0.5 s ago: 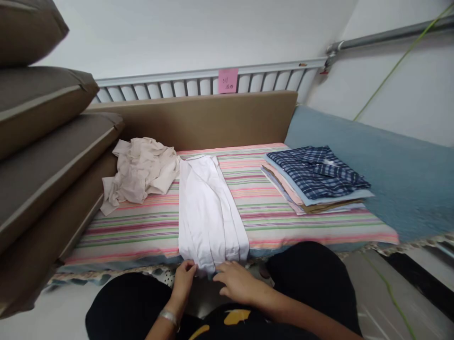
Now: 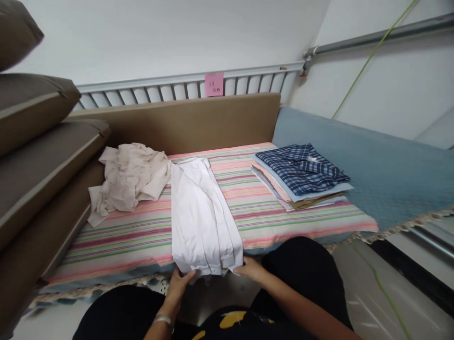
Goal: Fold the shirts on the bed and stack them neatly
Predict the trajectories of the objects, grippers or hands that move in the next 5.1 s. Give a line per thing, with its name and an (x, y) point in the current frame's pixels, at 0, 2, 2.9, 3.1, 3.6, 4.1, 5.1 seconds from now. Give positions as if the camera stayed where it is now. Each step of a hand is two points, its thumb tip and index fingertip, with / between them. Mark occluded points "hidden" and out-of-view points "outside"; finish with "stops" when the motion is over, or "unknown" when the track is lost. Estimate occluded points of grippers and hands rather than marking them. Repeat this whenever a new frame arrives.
white collared shirt with blue label: (203, 217) (202, 207) (201, 206) (201, 206) (204, 210) stops
left hand: (196, 268)/(189, 262) (186, 219)/(189, 221) (207, 213)/(202, 203) (202, 214)/(193, 204) (176, 232)/(178, 235) (178, 217)/(180, 222) (187, 252)/(198, 237)
right hand: (234, 271)/(232, 264) (225, 201)/(224, 202) (210, 213)/(210, 202) (212, 213)/(213, 202) (236, 212)/(234, 211) (235, 212)/(235, 214) unknown

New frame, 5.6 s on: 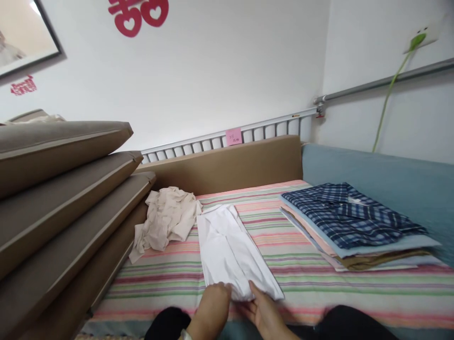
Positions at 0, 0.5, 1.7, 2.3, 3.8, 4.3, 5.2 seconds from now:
white collared shirt with blue label: (231, 255) (271, 280) (246, 264) (245, 268) (245, 269) (258, 260) (270, 266)
left hand: (220, 297)/(231, 288) (277, 286)/(281, 276) (178, 254)/(177, 256) (210, 281)/(211, 271) (187, 268)/(184, 271) (211, 229)/(209, 231) (257, 274)/(250, 255)
right hand: (249, 280)/(247, 283) (325, 289)/(324, 277) (289, 233)/(288, 224) (265, 263)/(261, 251) (245, 278)/(241, 261) (245, 267)/(240, 260) (293, 255)/(286, 251)

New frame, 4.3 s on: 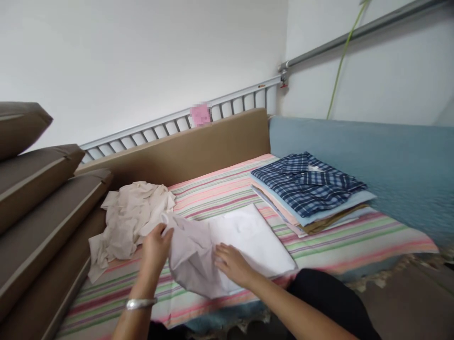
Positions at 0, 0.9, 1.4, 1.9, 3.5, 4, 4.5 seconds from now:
white collared shirt with blue label: (227, 250) (242, 248) (244, 246) (245, 251) (220, 250) stops
left hand: (174, 229)/(173, 231) (229, 260)/(223, 242) (239, 265)/(231, 244) (212, 230)/(210, 231) (191, 230)/(193, 235) (193, 230)/(193, 237) (187, 243)/(190, 251)
right hand: (217, 259)/(213, 250) (262, 231)/(256, 228) (267, 231)/(268, 218) (264, 231)/(265, 234) (245, 227)/(244, 229) (242, 224)/(242, 219) (243, 236)/(241, 226)

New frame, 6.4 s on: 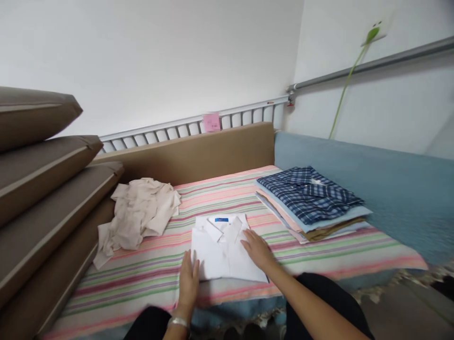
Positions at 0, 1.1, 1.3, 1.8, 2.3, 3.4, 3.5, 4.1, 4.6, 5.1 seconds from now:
white collared shirt with blue label: (224, 249) (226, 251) (225, 251) (226, 249) (232, 261) (234, 236) (237, 233) (239, 210) (282, 178) (298, 194)
left hand: (196, 261)/(191, 249) (199, 224)/(198, 230) (197, 226)/(198, 229) (195, 246)/(193, 256) (199, 267)/(198, 271) unknown
right hand: (244, 240)/(243, 231) (248, 227)/(246, 225) (249, 228)/(247, 223) (250, 238)/(254, 249) unknown

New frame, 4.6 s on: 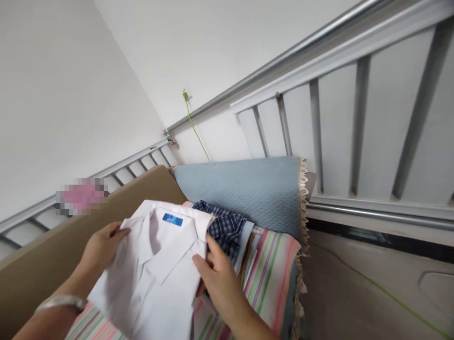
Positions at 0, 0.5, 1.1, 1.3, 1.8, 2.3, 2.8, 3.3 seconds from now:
white collared shirt with blue label: (156, 274) (200, 253) (206, 250) (211, 252) (209, 246) (207, 240) (202, 241) (202, 243)
left hand: (126, 231)/(126, 228) (183, 216)/(183, 215) (187, 213)/(186, 211) (193, 216)/(187, 211) unknown
right hand: (194, 256)/(197, 233) (224, 237)/(226, 224) (229, 233)/(232, 222) (233, 235)/(235, 225) (234, 236)/(237, 226) (243, 237)/(238, 234) (243, 228)/(241, 236) (240, 229)/(237, 235)

